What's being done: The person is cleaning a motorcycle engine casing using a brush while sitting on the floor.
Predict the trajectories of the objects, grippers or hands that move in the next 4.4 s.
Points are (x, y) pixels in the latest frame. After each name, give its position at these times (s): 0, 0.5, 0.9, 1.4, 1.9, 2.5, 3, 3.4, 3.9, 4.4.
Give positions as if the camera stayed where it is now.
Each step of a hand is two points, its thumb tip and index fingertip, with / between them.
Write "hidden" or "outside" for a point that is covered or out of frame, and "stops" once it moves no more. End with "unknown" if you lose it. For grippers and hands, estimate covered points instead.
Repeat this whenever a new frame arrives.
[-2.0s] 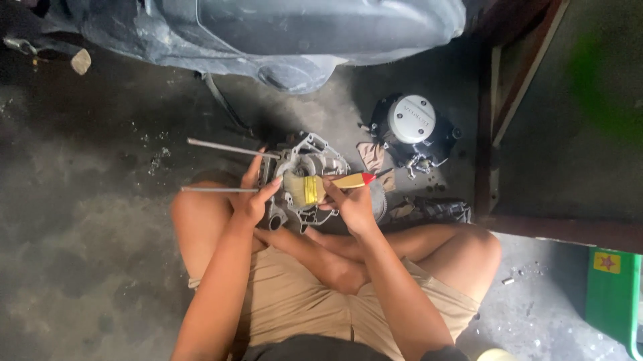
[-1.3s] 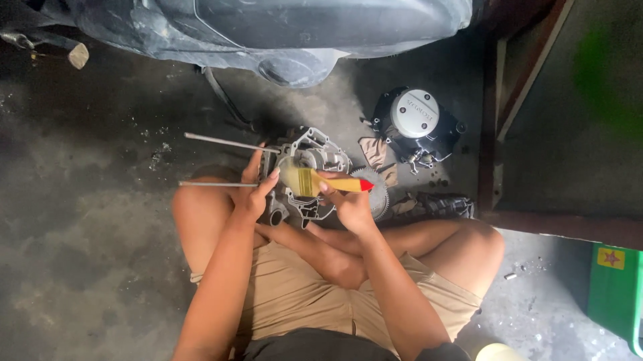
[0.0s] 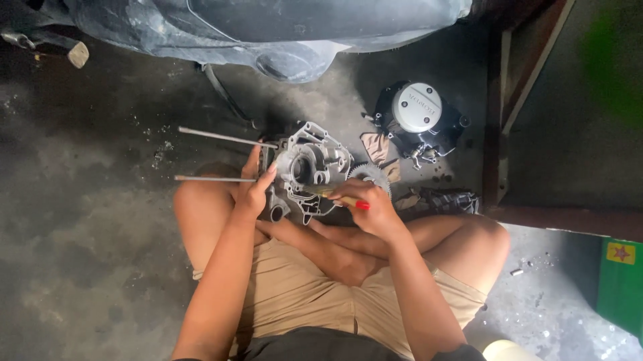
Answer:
wooden paintbrush with red tip: (336, 196) (325, 198) (330, 182) (334, 174) (335, 172) (348, 170) (338, 167) (332, 180) (341, 173) (355, 170)
left hand: (281, 168)/(262, 143) (286, 169)/(266, 140) (285, 171)/(266, 143) (288, 168)/(271, 138) (285, 170)/(266, 142) (290, 174)/(271, 142) (289, 175)/(271, 141) (286, 171)/(270, 141) (290, 173)/(271, 143) (293, 177)/(273, 144)
right hand: (338, 201)/(331, 201) (328, 203)/(319, 203) (323, 188)/(323, 180) (329, 171)/(333, 168) (333, 166)/(334, 165) (344, 163)/(346, 160) (336, 161)/(339, 157) (325, 182)/(327, 176) (335, 170)/(340, 168) (356, 159)/(354, 168)

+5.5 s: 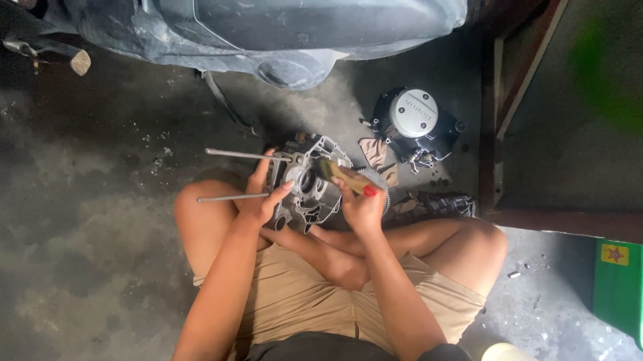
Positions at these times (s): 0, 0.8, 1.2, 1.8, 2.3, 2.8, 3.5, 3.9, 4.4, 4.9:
wooden paintbrush with red tip: (346, 178) (345, 173) (344, 170) (341, 170) (332, 188) (345, 195) (341, 196) (351, 180) (318, 196) (338, 175)
left hand: (294, 186)/(276, 147) (293, 185)/(275, 147) (291, 183)/(273, 147) (290, 183)/(272, 149) (286, 178)/(268, 147) stops
right hand: (336, 180)/(340, 174) (334, 170)/(339, 164) (339, 162)/(341, 168) (334, 164)/(337, 159) (330, 186)/(331, 178) (340, 196)/(342, 187) (337, 199)/(336, 191) (348, 180)/(350, 176) (314, 197)/(309, 196) (336, 179)/(334, 174)

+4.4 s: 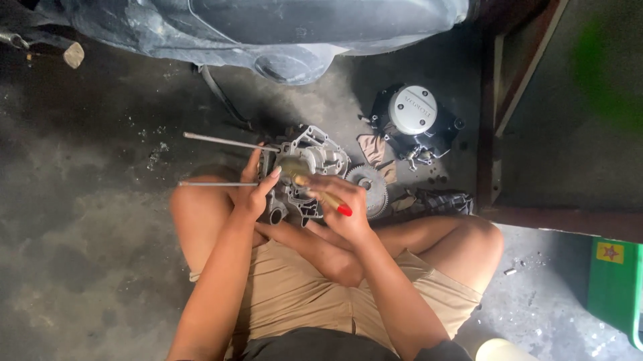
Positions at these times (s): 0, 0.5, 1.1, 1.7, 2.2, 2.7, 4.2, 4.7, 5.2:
wooden paintbrush with red tip: (315, 189) (336, 168) (336, 187) (327, 191) (338, 161) (332, 188) (340, 187) (328, 191) (335, 177)
right hand: (311, 190)/(307, 188) (333, 172)/(332, 167) (330, 188)/(331, 181) (317, 191)/(319, 188) (334, 156)/(335, 153) (329, 188)/(329, 179) (335, 184)/(336, 180) (321, 180)/(327, 196) (340, 165)/(338, 173)

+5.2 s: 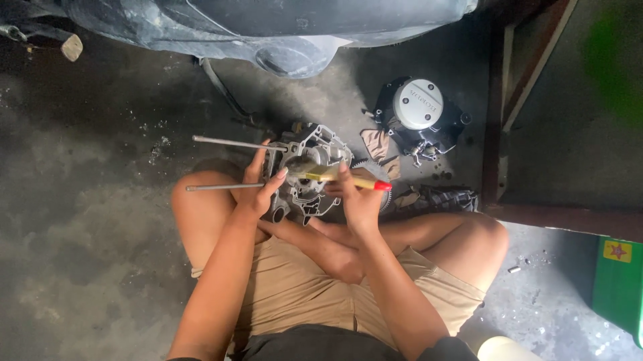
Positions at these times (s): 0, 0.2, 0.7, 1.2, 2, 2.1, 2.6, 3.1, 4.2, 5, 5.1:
right hand: (343, 164)/(341, 173) (324, 179)/(329, 174) (329, 179)/(331, 175) (331, 187)/(331, 177) (341, 163)/(340, 158) (335, 172)/(335, 166) (334, 195)/(334, 186) (344, 165)/(347, 161) (352, 170)/(358, 171) (341, 176)/(341, 171) (343, 177)/(343, 172)

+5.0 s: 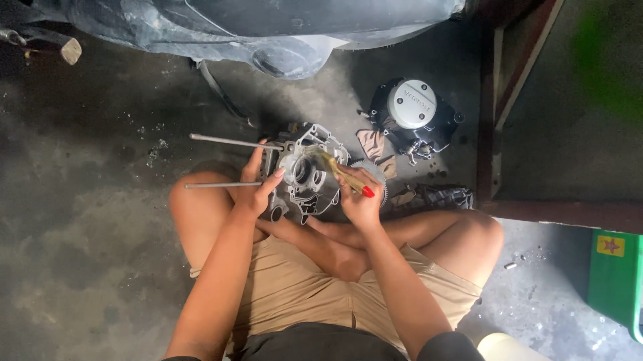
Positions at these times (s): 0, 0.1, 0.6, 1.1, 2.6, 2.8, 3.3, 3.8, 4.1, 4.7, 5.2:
wooden paintbrush with red tip: (340, 171) (342, 174) (335, 192) (329, 187) (340, 184) (330, 176) (338, 186) (337, 194) (333, 184) (337, 168) (340, 170)
right hand: (338, 175)/(337, 170) (339, 176)/(340, 171) (328, 186)/(333, 189) (325, 177)/(329, 190) (342, 191)/(339, 188) (331, 183)/(328, 180) (335, 185)/(335, 180) (337, 185)/(334, 194) (333, 178)/(333, 180) (335, 164)/(337, 162) (340, 164)/(342, 165)

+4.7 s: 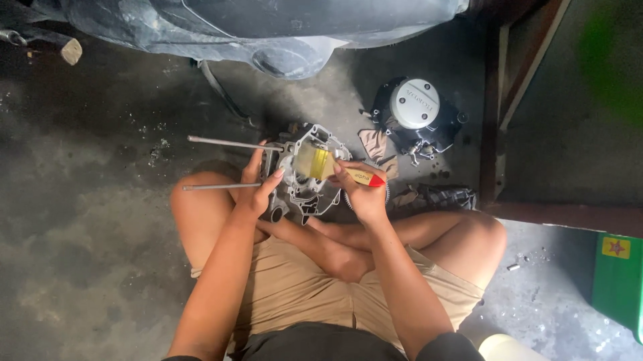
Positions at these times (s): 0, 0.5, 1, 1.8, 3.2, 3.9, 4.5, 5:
wooden paintbrush with red tip: (339, 168) (342, 171) (352, 175) (339, 166) (350, 159) (337, 175) (328, 184) (339, 184)
right hand: (337, 165)/(339, 163) (342, 165)/(344, 166) (362, 165)/(358, 177) (340, 163)/(341, 163) (355, 148)/(354, 153) (342, 164)/(342, 168) (331, 182)/(329, 177) (338, 186)/(338, 177)

